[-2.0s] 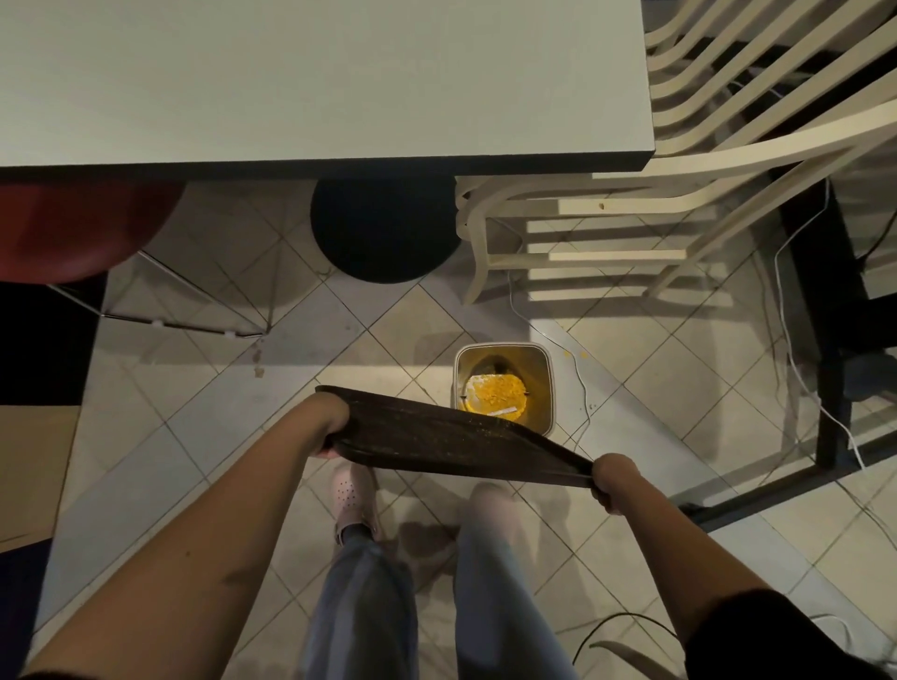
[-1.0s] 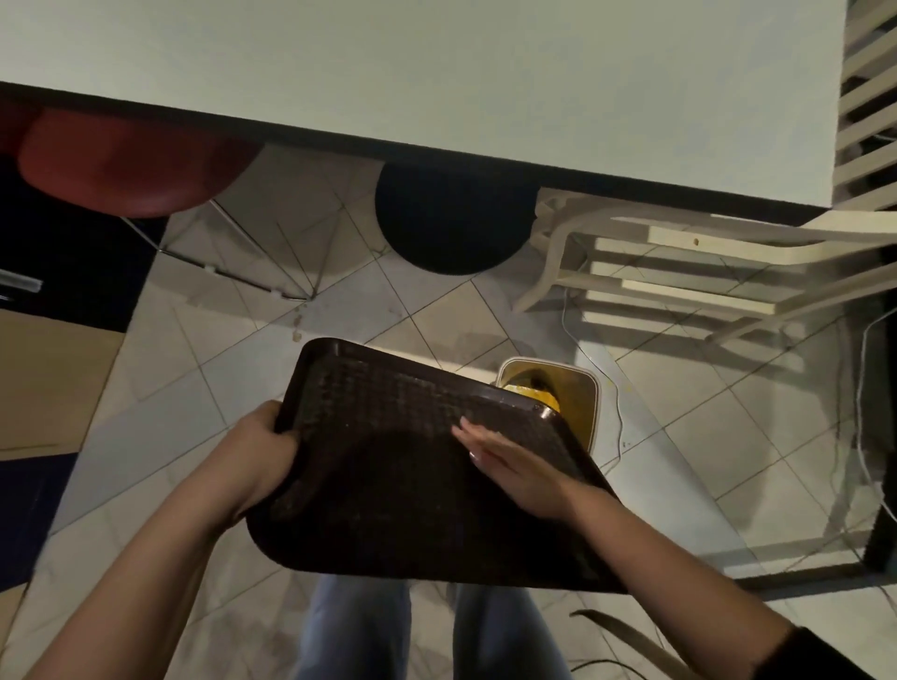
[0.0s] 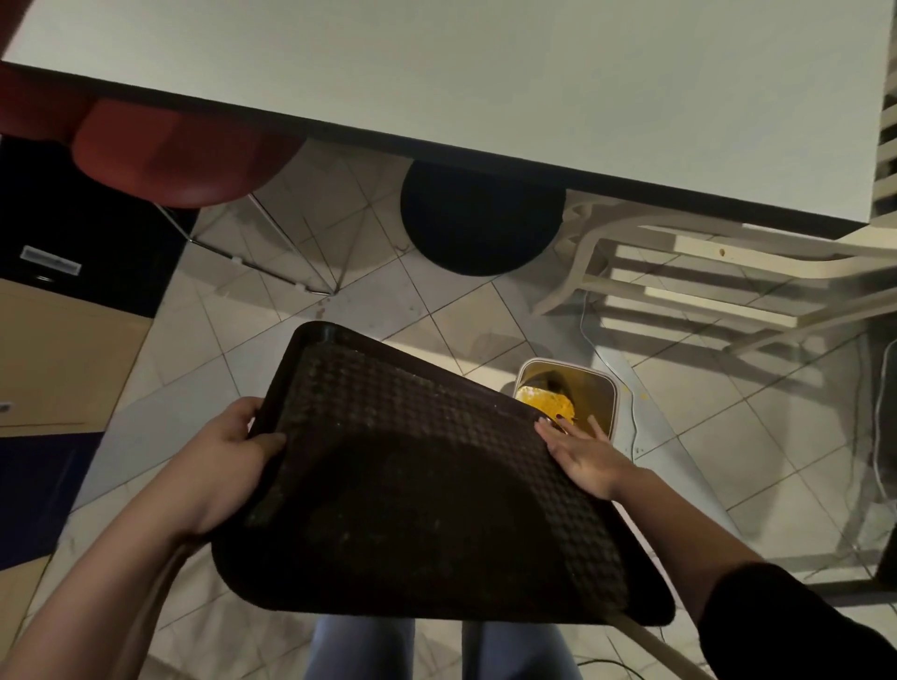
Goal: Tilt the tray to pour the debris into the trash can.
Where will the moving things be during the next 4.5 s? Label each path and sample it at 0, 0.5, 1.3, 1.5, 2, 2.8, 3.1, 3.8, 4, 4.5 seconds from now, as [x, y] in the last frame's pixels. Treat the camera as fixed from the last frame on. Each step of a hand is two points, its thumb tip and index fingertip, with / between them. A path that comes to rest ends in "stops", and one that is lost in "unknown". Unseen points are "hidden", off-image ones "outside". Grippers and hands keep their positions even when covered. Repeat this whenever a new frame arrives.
dark brown plastic tray: [428, 488] [431, 478] [474, 497] [454, 488] [464, 502] [418, 498] [416, 509] [402, 527] [402, 508] [397, 489]
left hand: [284, 438]/[292, 413] [285, 432]/[289, 406] [343, 433]/[341, 404] [318, 430]/[317, 396] [333, 439]/[332, 401] [258, 450]/[267, 413] [238, 473]/[250, 434] [229, 477]/[239, 429] [229, 479]/[235, 435] [186, 474]/[203, 433]
right hand: [550, 435]/[534, 420] [563, 469]/[534, 443] [429, 388]/[417, 355] [544, 415]/[540, 396] [433, 381]/[418, 348] [562, 453]/[559, 432] [550, 420]/[548, 396] [557, 451]/[546, 417] [560, 478]/[541, 431] [561, 401]/[564, 383]

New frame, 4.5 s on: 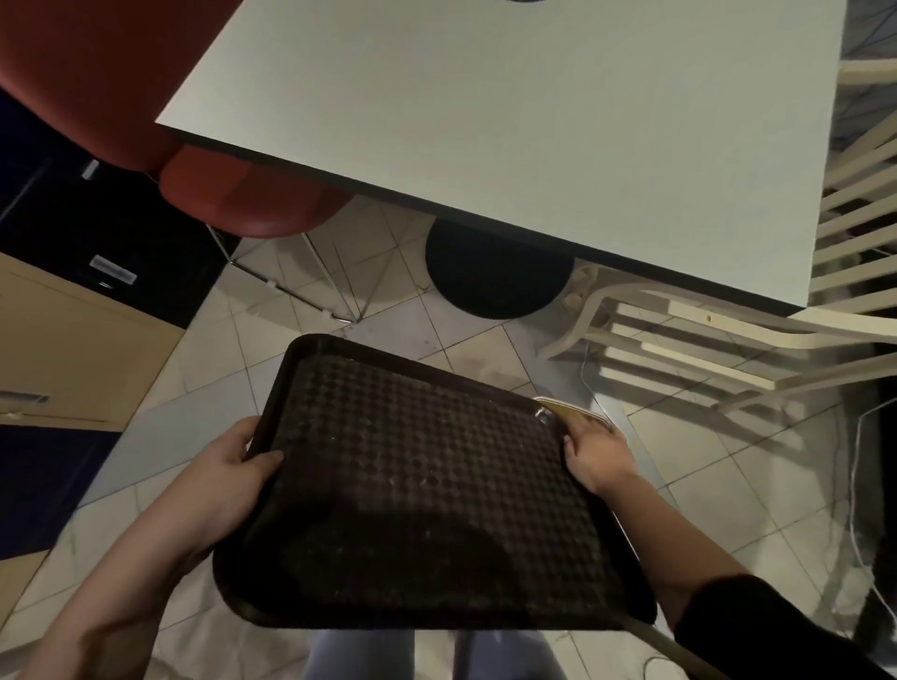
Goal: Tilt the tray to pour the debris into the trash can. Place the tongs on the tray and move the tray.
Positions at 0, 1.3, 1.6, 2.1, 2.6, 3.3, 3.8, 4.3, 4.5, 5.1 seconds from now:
dark brown plastic tray: [425, 491] [457, 131] [490, 123] [506, 124] stops
left hand: [282, 448]/[290, 420] [248, 98]/[257, 77] [317, 81]/[320, 72] [352, 73]/[349, 72] [351, 79]/[346, 71] outside outside outside outside outside
right hand: [566, 431]/[568, 417] [648, 142]/[640, 154] [661, 131]/[648, 151] [661, 132]/[662, 147] [656, 142]/[661, 156] outside outside outside outside outside

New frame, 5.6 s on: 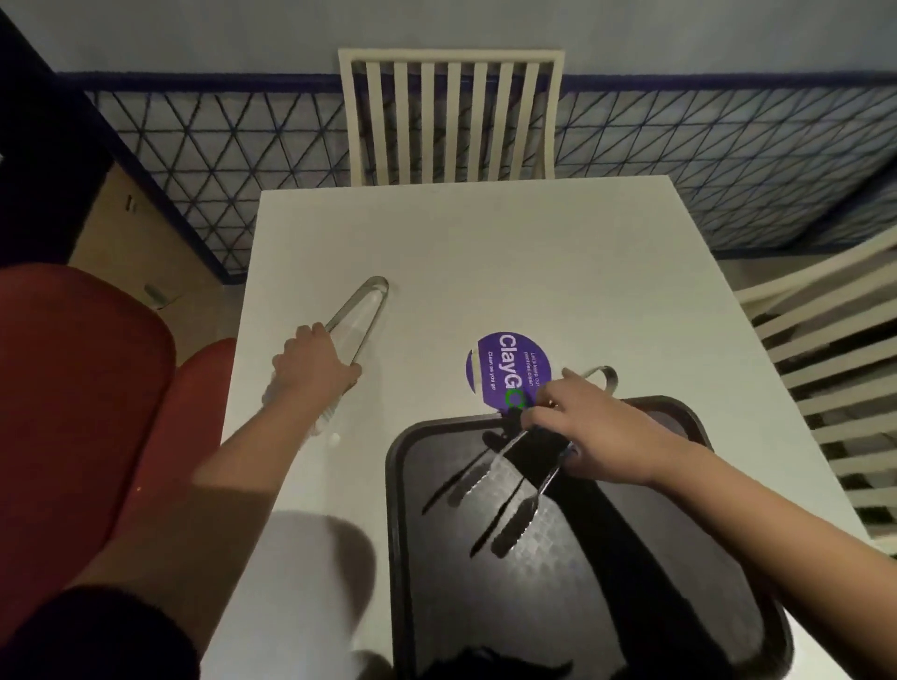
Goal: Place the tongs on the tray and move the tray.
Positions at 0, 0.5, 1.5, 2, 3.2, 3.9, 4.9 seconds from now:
dark brown plastic tray: [577, 547] [577, 547] [577, 547] [577, 547] [577, 547] [577, 547] [558, 534]
metal tongs: [336, 348] [501, 526] [518, 544] [514, 545] [512, 550] [512, 549] [507, 555]
metal tongs: [540, 451] [622, 533] [629, 542] [640, 542] [628, 538] stops
left hand: [361, 368]/[321, 341] [560, 545]/[484, 516] [579, 558]/[484, 508] [572, 567]/[483, 510] [571, 574]/[481, 517] [575, 572]/[482, 515] [398, 670]/[393, 645]
right hand: [569, 461]/[525, 423] [657, 519]/[598, 510] [594, 566]/[655, 486] [622, 569]/[668, 492] [614, 571]/[659, 491] [611, 574]/[658, 491] [762, 577]/[766, 573]

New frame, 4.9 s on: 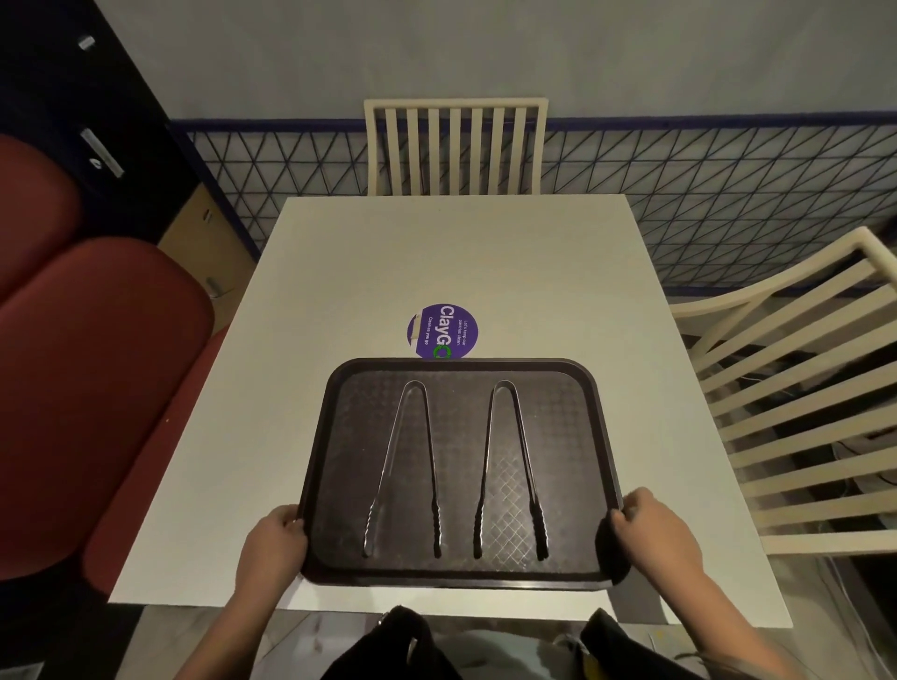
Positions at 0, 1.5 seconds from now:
dark brown plastic tray: [461, 465] [544, 250]
left hand: [295, 522]/[300, 513] [440, 276]/[440, 279]
right hand: [617, 506]/[627, 508] [658, 291]/[653, 280]

